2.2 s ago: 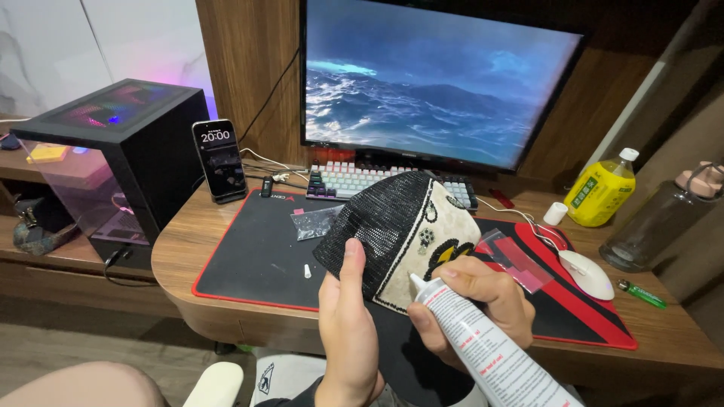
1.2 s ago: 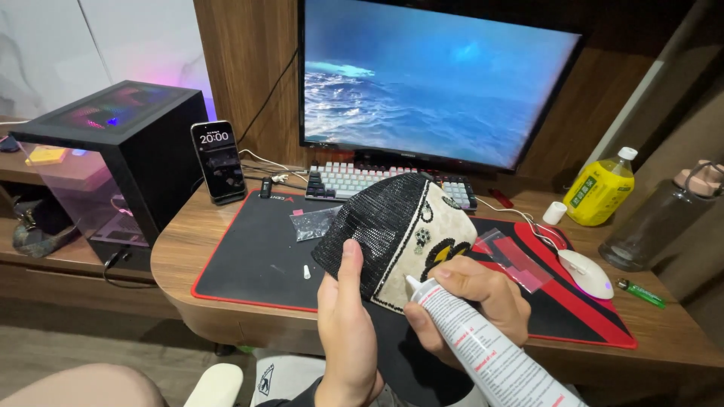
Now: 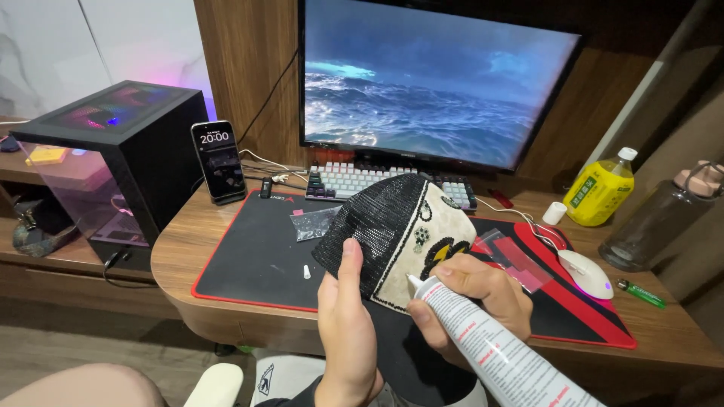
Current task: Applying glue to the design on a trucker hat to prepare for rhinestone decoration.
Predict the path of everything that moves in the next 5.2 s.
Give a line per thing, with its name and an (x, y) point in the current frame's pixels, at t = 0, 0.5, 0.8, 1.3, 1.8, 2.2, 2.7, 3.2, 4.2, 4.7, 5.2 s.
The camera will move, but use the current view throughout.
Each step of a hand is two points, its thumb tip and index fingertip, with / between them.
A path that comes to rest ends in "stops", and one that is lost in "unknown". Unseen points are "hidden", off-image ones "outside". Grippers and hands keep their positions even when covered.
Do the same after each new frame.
black and cream trucker hat with yellow design: (403, 258) (402, 258) (402, 258) (403, 258) (339, 212) (278, 180) (296, 189) (298, 191) (307, 199) (381, 262) (388, 274)
B-7000 glue tube: (493, 350) (493, 351) (495, 348) (620, 282) (540, 204) (512, 218) (483, 229) (481, 241) (476, 271) stops
white cotton swab: hidden hidden hidden hidden hidden hidden hidden hidden hidden (438, 241) (410, 264)
left hand: (347, 245)/(362, 235) (347, 245)/(362, 235) (345, 244)/(362, 233) (337, 226)/(357, 235) (283, 186)/(306, 198) (210, 157)/(231, 179) (229, 154)/(242, 189) (228, 159)/(241, 193) (241, 167)/(253, 194) (316, 222)/(333, 231) (323, 248)/(320, 240)
right hand: (413, 299)/(444, 282) (414, 298)/(445, 283) (416, 294)/(446, 280) (520, 218)/(539, 222) (509, 187)/(522, 164) (499, 196)/(542, 165) (463, 239)/(475, 233) (439, 255)/(450, 228) (427, 263)/(428, 263) (469, 247)/(444, 246) (420, 271)/(425, 266)

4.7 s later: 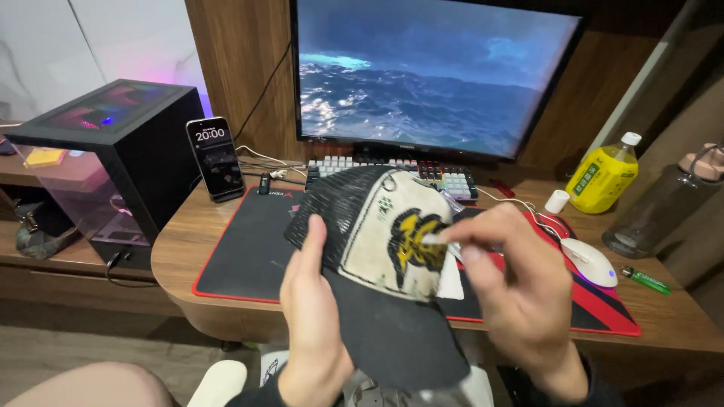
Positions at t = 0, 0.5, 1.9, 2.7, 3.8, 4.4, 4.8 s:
black and cream trucker hat with yellow design: (382, 260) (390, 272) (394, 275) (394, 275) (396, 275) (357, 242) (197, 170)
white cotton swab: (439, 239) (410, 263) (415, 262) (415, 262) (413, 260) (466, 210) hidden
left hand: (315, 221)/(333, 230) (322, 248)/(319, 239) (339, 248)/(322, 264) (338, 248)/(322, 260) (339, 247)/(322, 263) (286, 199)/(324, 207) (78, 195)/(136, 160)
right hand: (472, 244)/(445, 243) (421, 270)/(426, 265) (428, 262)/(431, 264) (429, 263)/(429, 263) (427, 260)/(428, 262) (478, 206)/(483, 214) (438, 249)/(444, 253)

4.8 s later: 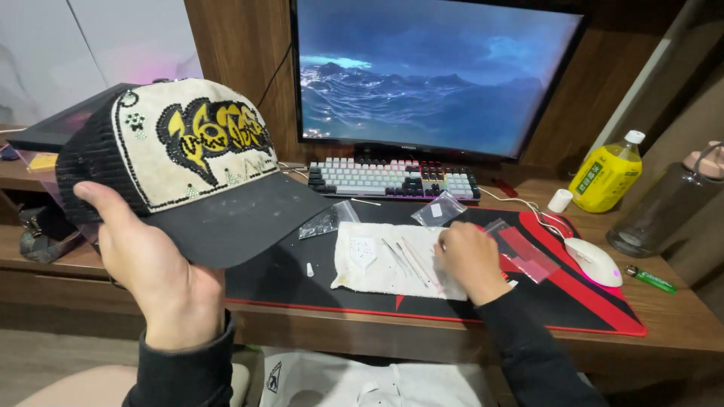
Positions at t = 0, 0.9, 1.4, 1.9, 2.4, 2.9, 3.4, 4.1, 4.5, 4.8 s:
black and cream trucker hat with yellow design: (198, 167) (217, 173) (215, 175) (224, 177) (234, 182) (235, 184) (237, 184) (325, 221) (395, 272) (405, 272)
white rhinestone picker pen with pink end: (421, 263) (421, 263) (405, 229) (404, 225) (388, 214) (379, 216) (380, 215) (495, 192) (528, 234) (555, 303)
left hand: (79, 193)/(136, 159) (107, 181)/(156, 163) (110, 181)/(160, 163) (118, 182)/(165, 164) (130, 181)/(176, 158) (130, 181)/(175, 159) (131, 183)/(177, 166) (257, 188)/(289, 198) (331, 234)/(357, 273) (337, 247)/(332, 311)
right hand: (440, 245)/(447, 250) (423, 259)/(424, 253) (393, 235)/(393, 214) (383, 227)/(382, 228) (372, 220)/(370, 223) (365, 224)/(364, 227) (363, 225)/(364, 231) (488, 183)/(475, 197) (470, 253)/(474, 245) (459, 280)/(463, 276)

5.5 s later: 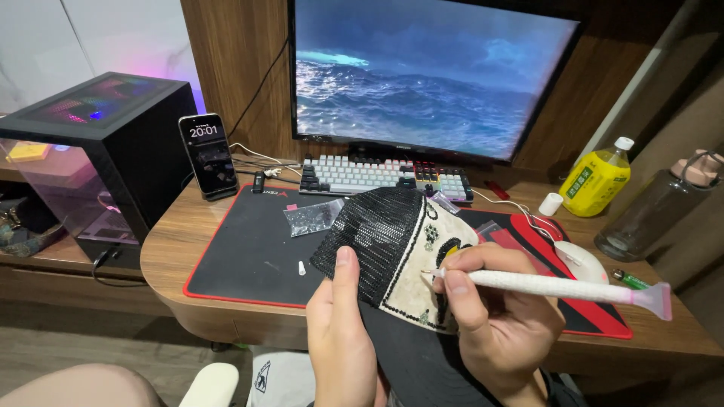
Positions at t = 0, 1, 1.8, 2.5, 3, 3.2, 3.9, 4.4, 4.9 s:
black and cream trucker hat with yellow design: (405, 278) (404, 277) (402, 280) (273, 186) (230, 176) (246, 182) (251, 184) (342, 223) (382, 259)
white rhinestone picker pen with pink end: (545, 286) (542, 288) (555, 237) (437, 219) (375, 217) (377, 216) (380, 214) (526, 214) (518, 286)
left hand: (341, 252)/(339, 316) (342, 253)/(347, 312) (339, 233)/(349, 285) (194, 179)/(244, 197) (134, 188)/(197, 181) (153, 189)/(206, 167) (159, 188)/(211, 169) (269, 205)/(291, 249) (318, 249)/(321, 309)
right hand: (455, 268)/(456, 265) (451, 267)/(450, 266) (493, 235)/(488, 238) (405, 226)/(406, 226) (354, 227)/(358, 244) (356, 232)/(359, 246) (359, 231)/(360, 242) (468, 210)/(462, 220) (434, 264)/(432, 263)

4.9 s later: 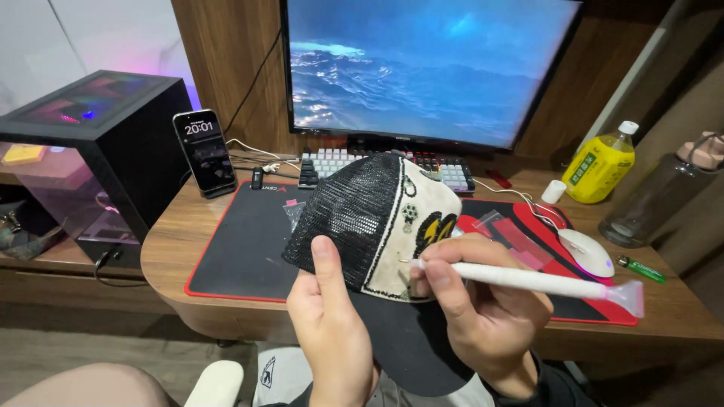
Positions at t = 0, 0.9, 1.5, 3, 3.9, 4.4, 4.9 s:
black and cream trucker hat with yellow design: (382, 254) (386, 256) (387, 254) (213, 179) (217, 181) stops
white rhinestone picker pen with pink end: (523, 279) (521, 301) (539, 292) (383, 212) (376, 211) stops
left hand: (317, 246)/(322, 306) (320, 248)/(325, 309) (320, 246)/(321, 308) (104, 190)/(163, 161) (104, 191)/(161, 171) (109, 188)/(173, 178) (112, 188)/(177, 177)
right hand: (436, 258)/(433, 257) (430, 267)/(427, 269) (446, 264)/(440, 265) (361, 221)/(360, 229) (358, 222)/(357, 229) stops

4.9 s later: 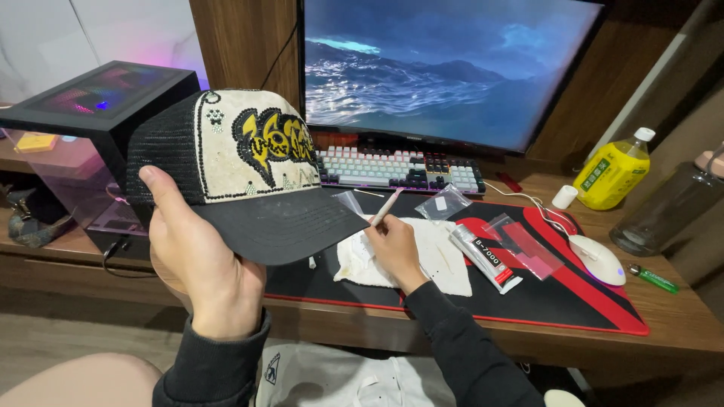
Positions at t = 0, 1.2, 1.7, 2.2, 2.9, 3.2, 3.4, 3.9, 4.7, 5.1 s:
black and cream trucker hat with yellow design: (244, 173) (240, 172) (242, 172) (249, 174) (248, 173) (247, 173) (246, 173) (250, 174) (349, 216) (393, 248)
white rhinestone picker pen with pink end: (385, 209) (407, 218) (386, 233) (386, 237) (405, 205) (399, 218) (396, 215) (393, 215) (521, 197) (564, 215)
left hand: (139, 175)/(199, 166) (137, 175)/(192, 158) (140, 173)/(191, 165) (148, 170)/(201, 166) (146, 170)/(202, 163) (143, 172)/(198, 164) (142, 173)/(197, 161) (147, 172)/(202, 165) (264, 191)/(305, 215) (309, 212)/(356, 231)
right hand: (369, 225)/(367, 231) (391, 206)/(387, 206) (361, 271)/(376, 226) (361, 274)/(378, 234) (380, 209)/(372, 222) (375, 227)/(376, 233) (374, 227)/(375, 237) (373, 231)/(373, 239) (518, 189)/(495, 210) (513, 224)/(507, 218)

